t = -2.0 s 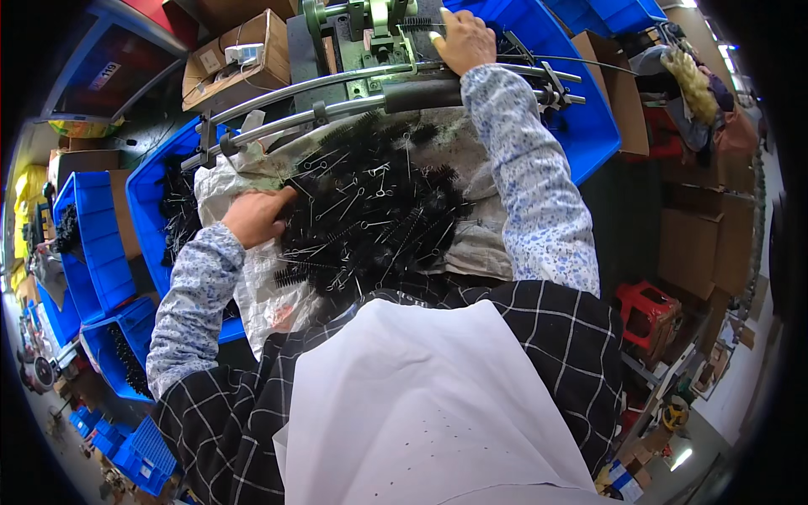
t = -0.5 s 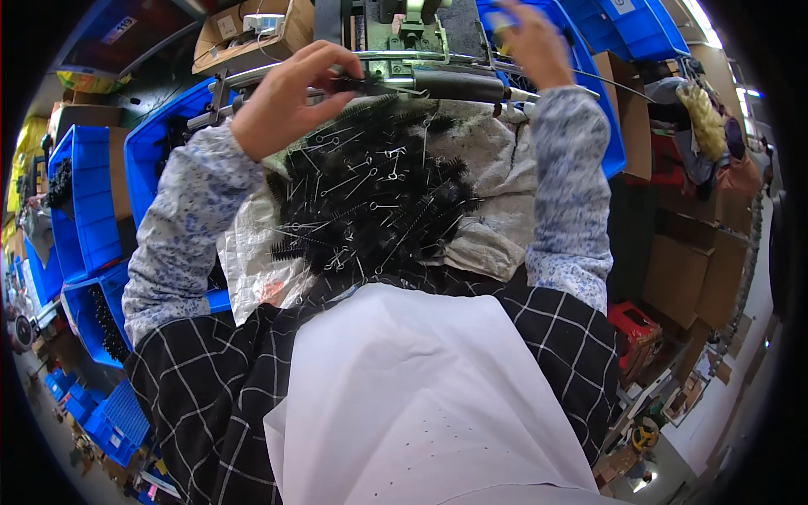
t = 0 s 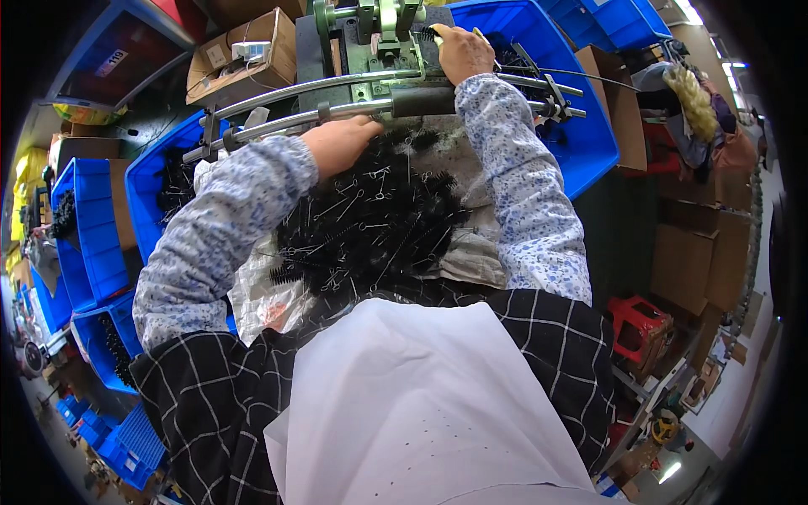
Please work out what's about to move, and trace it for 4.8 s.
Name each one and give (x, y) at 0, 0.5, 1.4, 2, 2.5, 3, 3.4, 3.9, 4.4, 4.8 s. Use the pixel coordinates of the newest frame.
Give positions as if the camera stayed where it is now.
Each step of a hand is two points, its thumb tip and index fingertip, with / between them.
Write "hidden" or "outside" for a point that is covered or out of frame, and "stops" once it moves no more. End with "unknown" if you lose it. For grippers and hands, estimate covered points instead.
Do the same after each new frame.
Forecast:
black wire-handled brush: (428, 33) (417, 29) (388, 36) hidden hidden hidden hidden hidden hidden hidden
black wire-handled brush: hidden hidden (305, 115) (361, 97) (427, 50) (417, 33) (423, 30) (382, 38) (437, 32) hidden
black wire-handled brush: hidden hidden hidden hidden hidden hidden hidden (313, 100) (331, 94) (391, 86)
sliding machine carriage with yellow handle: (447, 53) (437, 50) (404, 57) (477, 49) (477, 49) (440, 53) (441, 51) (397, 56) (464, 51) (457, 52)
left hand: (362, 146)/(380, 130) (355, 166)/(376, 146) (307, 131)/(315, 103) (350, 109)/(356, 82) (358, 130)/(362, 97) (361, 143)/(385, 117) (360, 155)/(379, 130) (320, 115)/(322, 88) (325, 106)/(332, 79) (385, 99)/(385, 75)
right hand: (444, 39)/(436, 25) (428, 34)/(421, 24) (407, 45)/(414, 36) (501, 25)/(500, 19) (438, 51)/(434, 39) (430, 38)/(426, 27) (439, 46)/(448, 26) (399, 44)/(406, 39) (468, 31)/(470, 25) (456, 46)/(456, 32)

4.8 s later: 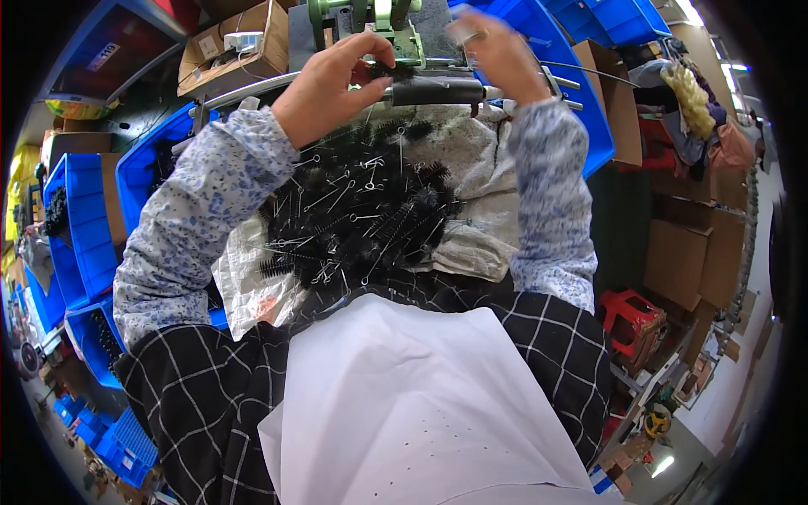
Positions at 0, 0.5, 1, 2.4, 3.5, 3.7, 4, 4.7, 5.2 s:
black wire-handled brush: (393, 72) (433, 21) (423, 18) (439, 22) hidden hidden hidden hidden hidden
black wire-handled brush: hidden hidden hidden (355, 95) (424, 19) (423, 19) (432, 21) (393, 23) (442, 22)
black wire-handled brush: hidden hidden hidden hidden hidden hidden hidden (314, 97) (351, 85)
sliding machine carriage with yellow handle: (461, 43) (451, 43) (444, 40) (466, 42) (443, 40) (443, 40) (448, 42) (408, 43) (468, 42)
left hand: (386, 85)/(386, 61) (311, 146)/(329, 114) (311, 163)/(320, 136) (328, 102)/(335, 78) (351, 145)/(352, 125) (350, 152)/(346, 136) (336, 153)/(338, 130) (312, 107)/(326, 85) (340, 94)/(345, 71)
right hand: (462, 35)/(461, 22) (446, 29)/(444, 16) (438, 26)/(432, 13) (475, 21)/(473, 18) (442, 26)/(434, 15) (438, 24)/(430, 13) (449, 35)/(458, 17) (419, 32)/(426, 23) (482, 23)/(477, 20)

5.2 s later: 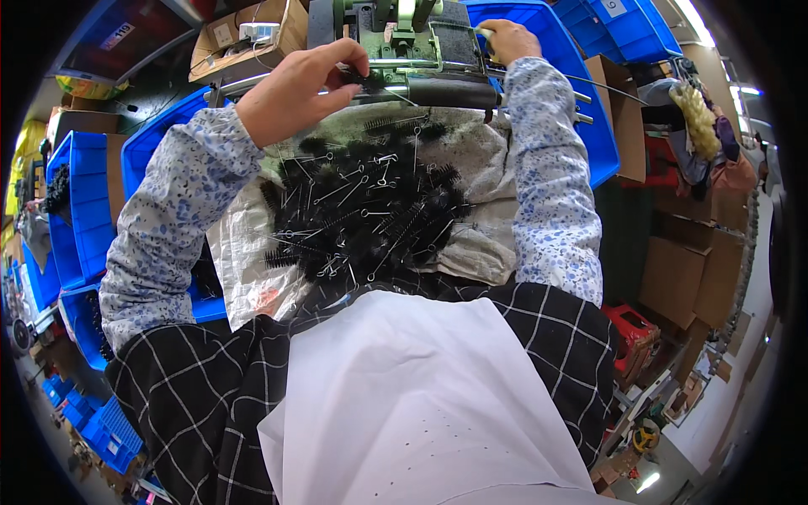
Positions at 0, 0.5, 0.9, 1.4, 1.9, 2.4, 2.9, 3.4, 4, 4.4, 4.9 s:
black wire-handled brush: (365, 82) (412, 47) (437, 23) (437, 20) (407, 28) (440, 27) (550, 19) hidden hidden hidden hidden
black wire-handled brush: hidden hidden hidden (309, 143) (308, 106) (319, 94) (389, 79) (444, 27) (433, 24) (437, 22) (398, 23)
black wire-handled brush: hidden hidden hidden hidden hidden hidden hidden hidden hidden (331, 134) (338, 96)
sliding machine carriage with yellow handle: (477, 45) (498, 47) (457, 43) (452, 43) (421, 47) (458, 48) (498, 47) (463, 46) (453, 44) (455, 44) (411, 44)
left hand: (353, 90)/(360, 68) (365, 97)/(374, 66) (306, 158)/(322, 136) (306, 154)/(316, 136) (310, 121)/(320, 95) (297, 102)/(312, 80) (376, 90)/(382, 66) (359, 133)/(380, 113) (349, 168)/(360, 150) (332, 147)/(342, 127) (331, 113)/(345, 85)
right hand: (492, 28)/(487, 25) (429, 57)/(424, 39) (453, 32)/(451, 20) (450, 32)/(455, 14) (425, 38)/(431, 24) (456, 38)/(461, 28) (536, 23)/(537, 11) (459, 35)/(455, 26) (446, 29)/(443, 19) (457, 38)/(468, 20) (414, 33)/(422, 28)

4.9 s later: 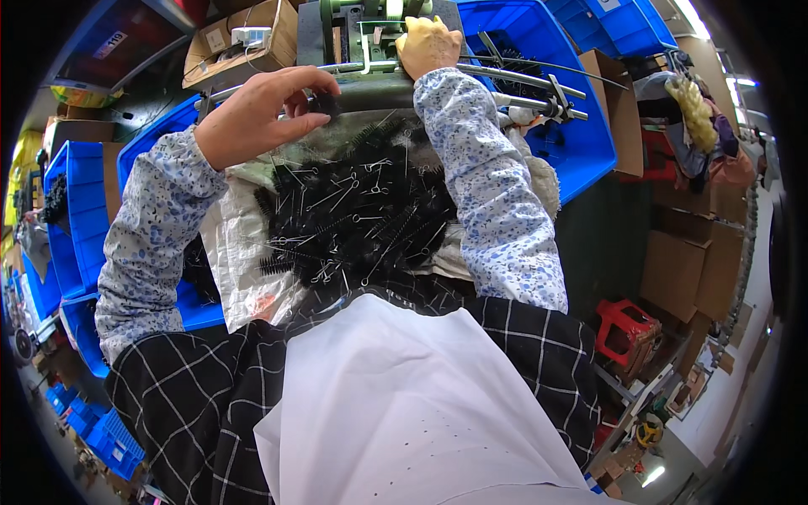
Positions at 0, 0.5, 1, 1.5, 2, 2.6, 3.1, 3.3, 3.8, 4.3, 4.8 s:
black wire-handled brush: (385, 27) (439, 25) hidden hidden hidden hidden hidden hidden hidden hidden hidden
black wire-handled brush: (324, 104) (325, 94) (363, 74) (424, 26) (423, 23) (396, 29) (427, 25) (436, 25) hidden hidden hidden
black wire-handled brush: hidden hidden hidden hidden (314, 136) (307, 104) (312, 96) (338, 100) (365, 75) (429, 27) (424, 23)
sliding machine carriage with yellow handle: (399, 47) (465, 45) (474, 44) (444, 44) (444, 45) (411, 48) (444, 48) (463, 45) (471, 46) (448, 46) (444, 46)
left hand: (319, 121)/(331, 92) (309, 104)/(324, 86) (360, 87)/(370, 62) (310, 187)/(326, 160) (314, 154)/(329, 125) (309, 123)/(323, 95) (298, 106)/(311, 83) (325, 110)/(334, 89) (367, 91)/(373, 66) (279, 188)/(288, 168) (282, 179)/(286, 161)
right hand: (402, 36)/(410, 30) (467, 28)/(467, 24) (388, 77)/(382, 62) (445, 31)/(440, 20) (441, 31)/(435, 19) (417, 40)/(423, 25) (442, 38)/(446, 27) (466, 28)/(467, 21) (396, 74)/(385, 58) (440, 34)/(438, 21) (437, 33)/(438, 17)

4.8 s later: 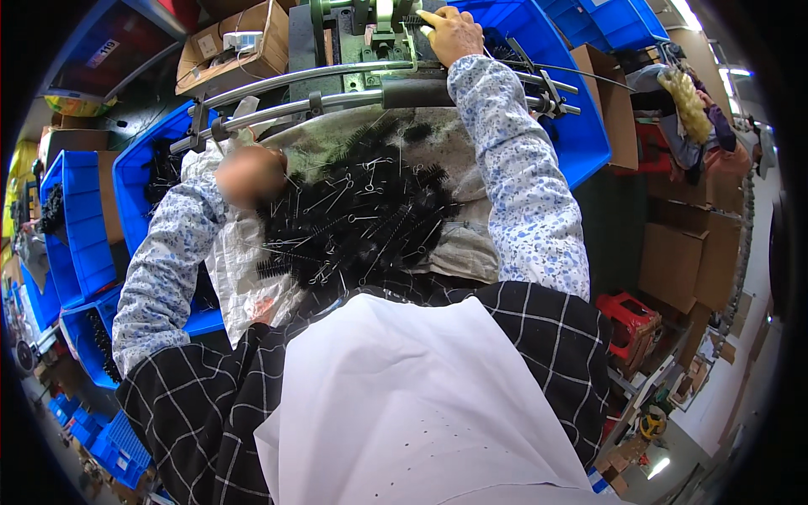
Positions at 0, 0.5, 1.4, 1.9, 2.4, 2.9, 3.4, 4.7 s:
black wire-handled brush: (414, 21) (388, 29) (423, 26) hidden hidden hidden hidden hidden
black wire-handled brush: hidden hidden (294, 107) (357, 80) (416, 26) (418, 23) (394, 28) hidden
black wire-handled brush: hidden hidden hidden hidden hidden (268, 161) (240, 121) (331, 96)
sliding machine carriage with yellow handle: (434, 43) (404, 46) (452, 42) (472, 36) (438, 45) (438, 47) (410, 48) (465, 38)
left hand: (276, 181)/(280, 163) (269, 155)/(272, 143) (278, 118)/(288, 96) (344, 104)/(346, 66) (276, 181)/(283, 162) (274, 172)/(274, 153) (242, 127)/(236, 105) (340, 104)/(331, 74)
right hand: (427, 30)/(428, 15) (406, 36)/(414, 31) (465, 24)/(459, 21) (383, 80)/(374, 67) (431, 29)/(427, 21) (427, 26)/(422, 17) (412, 39)/(417, 24) (355, 98)/(344, 83)

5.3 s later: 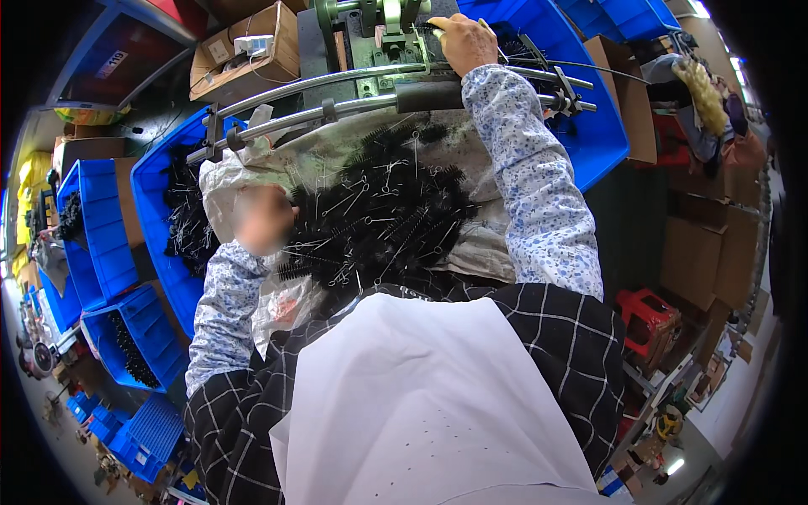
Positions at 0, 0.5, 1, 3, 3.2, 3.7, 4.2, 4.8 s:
black wire-handled brush: hidden hidden hidden (433, 26) (426, 26) (432, 22) (387, 26) hidden
black wire-handled brush: hidden hidden hidden hidden hidden (277, 215) (307, 189) (338, 181)
sliding machine carriage with yellow handle: (447, 47) (445, 45) (449, 46) (455, 46) (447, 47) (453, 45) (404, 47) (468, 41)
left hand: (295, 210)/(282, 193) (294, 212)/(289, 189) (296, 213)/(286, 183) (309, 240)/(318, 213) (315, 237)/(327, 215) (279, 223)/(281, 206) (285, 208)/(280, 179) (302, 197)/(300, 169)
right hand: (444, 31)/(435, 20) (442, 30)/(435, 17) (450, 37)/(459, 17) (447, 28)/(445, 22) (438, 27)/(438, 23) (457, 35)/(460, 18) (411, 32)/(411, 31) (472, 23)/(474, 23)

